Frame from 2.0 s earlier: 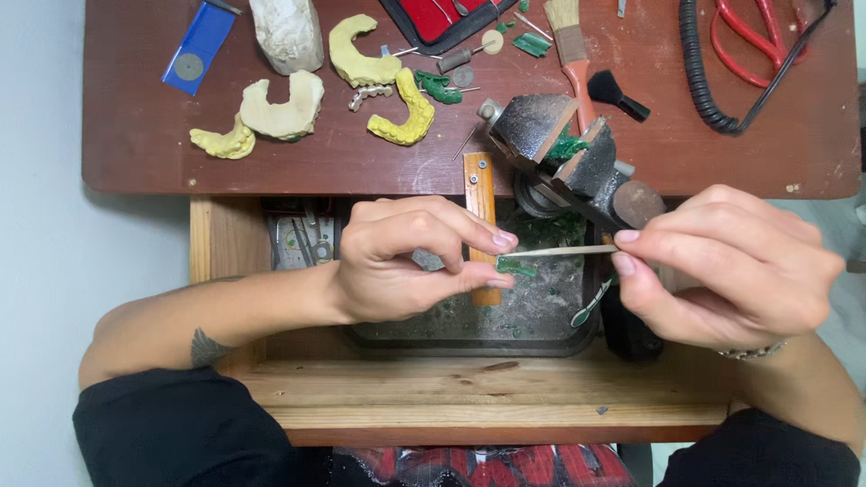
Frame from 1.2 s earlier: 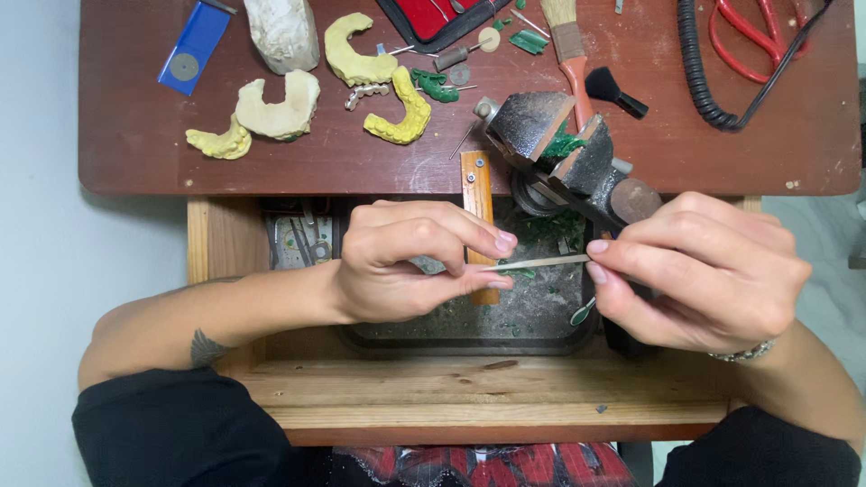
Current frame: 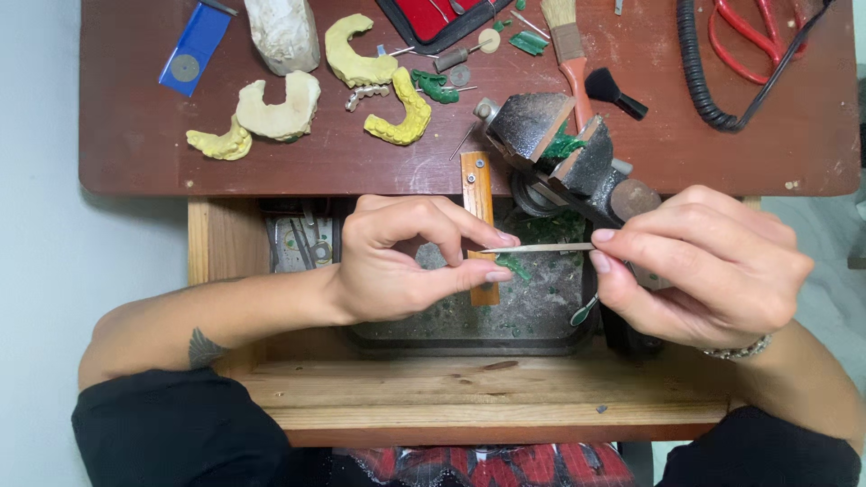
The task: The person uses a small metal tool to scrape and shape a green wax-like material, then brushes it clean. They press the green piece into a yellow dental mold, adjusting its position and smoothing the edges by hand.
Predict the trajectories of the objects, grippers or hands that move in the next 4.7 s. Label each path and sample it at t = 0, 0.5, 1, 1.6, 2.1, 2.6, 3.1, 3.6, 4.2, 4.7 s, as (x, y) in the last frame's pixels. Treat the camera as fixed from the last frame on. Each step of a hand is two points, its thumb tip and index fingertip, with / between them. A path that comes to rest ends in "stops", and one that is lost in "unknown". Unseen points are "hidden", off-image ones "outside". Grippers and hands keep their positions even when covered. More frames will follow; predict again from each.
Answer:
thin metal needle file: (547, 248) (541, 248) (546, 251) (571, 246) (544, 247) (542, 252) (533, 251) (528, 250) (553, 235) (570, 227)
left hand: (506, 277)/(459, 267) (505, 282)/(458, 272) (506, 283)/(459, 272) (503, 276)/(463, 255) (495, 278)/(469, 248) (499, 282)/(462, 248) (500, 284)/(467, 244) (501, 284)/(469, 240) (502, 285)/(473, 238) (497, 281)/(487, 256)
right hand: (602, 241)/(606, 238) (595, 245)/(599, 238) (597, 243)/(601, 243) (625, 235)/(631, 235) (595, 240)/(602, 236) (593, 245)/(595, 242) (583, 246)/(587, 242) (574, 250)/(580, 242) (603, 233)/(611, 229) (621, 222)/(630, 218)

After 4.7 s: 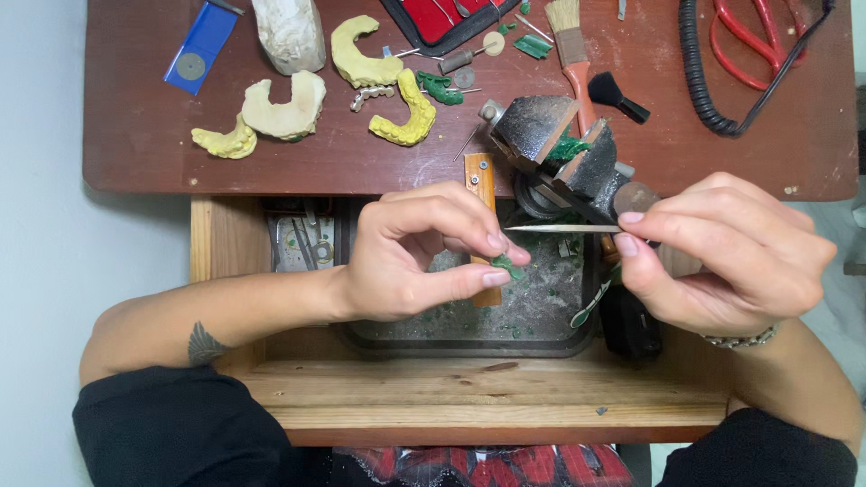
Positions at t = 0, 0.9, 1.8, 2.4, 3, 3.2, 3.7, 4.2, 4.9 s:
thin metal needle file: (574, 229) (560, 263) (540, 260) (538, 260) (548, 260) (547, 260) (549, 256) (570, 246) (551, 259)
left hand: (502, 281)/(492, 256) (503, 288)/(486, 247) (507, 287)/(488, 252) (505, 288)/(489, 251) (508, 284)/(494, 250) (509, 284)/(493, 250) (509, 284)/(493, 250) (503, 285)/(484, 264) (499, 278)/(480, 223)
right hand: (625, 224)/(634, 220) (609, 248)/(613, 247) (585, 253)/(593, 243) (585, 255)/(589, 245) (596, 248)/(599, 245) (594, 250)/(599, 246) (599, 248)/(607, 241) (619, 237)/(630, 230) (599, 245)/(602, 244)

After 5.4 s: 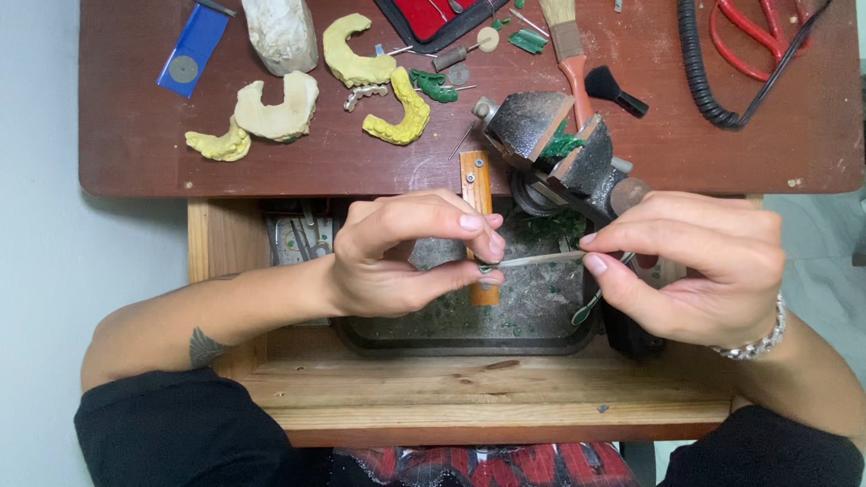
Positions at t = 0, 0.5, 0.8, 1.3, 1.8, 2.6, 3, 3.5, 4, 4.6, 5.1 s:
thin metal needle file: (545, 258) (545, 263) (543, 261) (545, 259) (545, 259) (565, 252) (558, 260) (559, 266) (550, 264) (570, 253) (558, 263)
left hand: (492, 275)/(476, 227) (497, 279)/(478, 233) (496, 278)/(478, 235) (499, 276)/(480, 233) (496, 273)/(482, 233) (488, 282)/(479, 273) (490, 295)/(474, 277) (494, 301)/(476, 284) (495, 303)/(472, 283) (495, 289)/(478, 265) (494, 292)/(476, 272)
right hand: (586, 245)/(591, 245) (582, 247)/(591, 246) (581, 247)/(586, 246) (582, 245)/(587, 245) (581, 245)/(587, 245) (611, 231)/(619, 236) (607, 241)/(610, 243) (605, 249)/(612, 248) (596, 251)/(601, 244) (622, 241)/(629, 231) (606, 248)/(617, 247)

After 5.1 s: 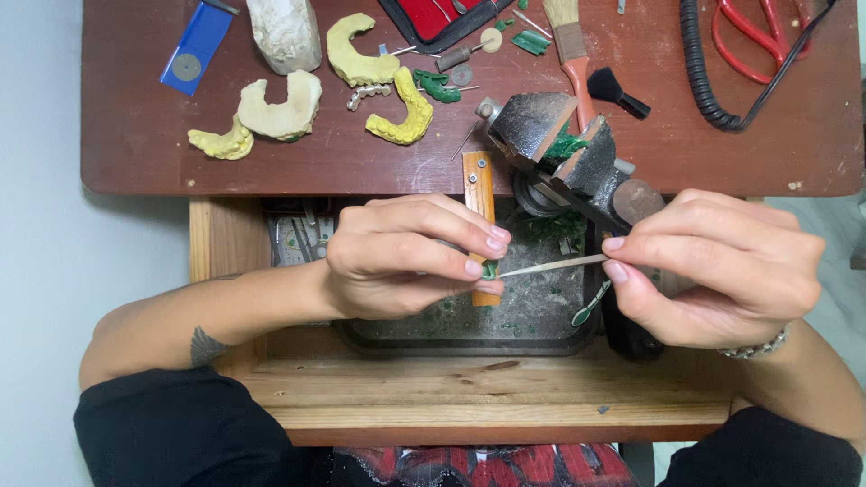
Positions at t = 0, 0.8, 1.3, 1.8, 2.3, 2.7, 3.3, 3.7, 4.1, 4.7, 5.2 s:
left hand: (497, 293)/(479, 272) (496, 294)/(481, 272) (496, 294)/(481, 276) (494, 286)/(465, 277) (492, 286)/(467, 280) (500, 295)/(464, 283) (504, 291)/(473, 279) (503, 297)/(489, 283) (493, 287)/(486, 276) (485, 282)/(481, 273) (486, 280)/(478, 272)
right hand: (608, 249)/(620, 248) (610, 247)/(619, 243) (607, 249)/(613, 248) (607, 249)/(613, 252) (606, 251)/(614, 250) (620, 245)/(624, 241) (612, 250)/(621, 247) (612, 247)/(618, 246) (610, 247)/(616, 246) (594, 251)/(603, 251) (594, 251)/(601, 251)

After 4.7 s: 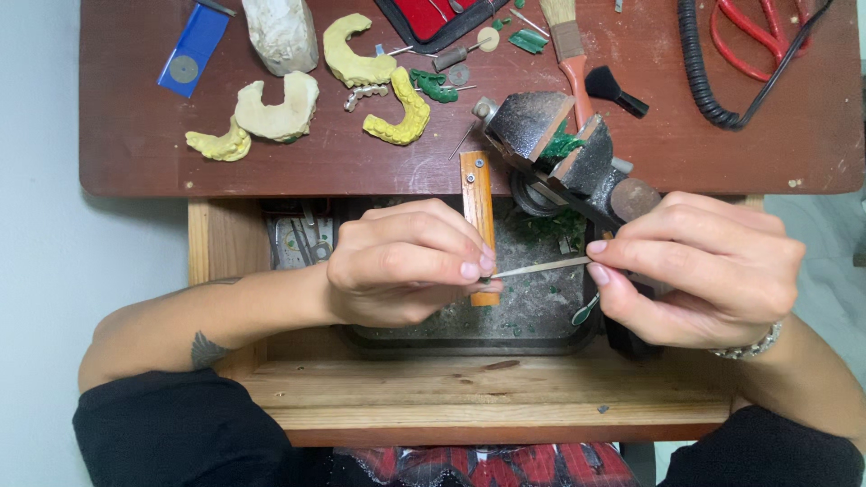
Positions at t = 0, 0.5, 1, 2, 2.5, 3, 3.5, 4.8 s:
small green wax piece: (484, 279) (483, 280) (484, 280) (481, 276) (483, 278) (482, 279) (485, 279) (506, 279)
thin metal needle file: (545, 266) (543, 266) (544, 266) (563, 261) (562, 260) (564, 270) (554, 264) (547, 262)
left hand: (482, 282)/(477, 274) (482, 281)/(474, 273) (484, 284)/(472, 273) (476, 277)/(478, 279) (490, 301)/(471, 281) (480, 306)/(467, 267) (488, 309)/(475, 267) (500, 293)/(495, 261)
right hand: (591, 251)/(600, 250) (591, 251)/(598, 250) (591, 251)/(598, 250) (617, 246)/(623, 242) (611, 245)/(621, 241) (615, 253)/(623, 246) (608, 252)/(616, 248) (598, 249)/(606, 245)

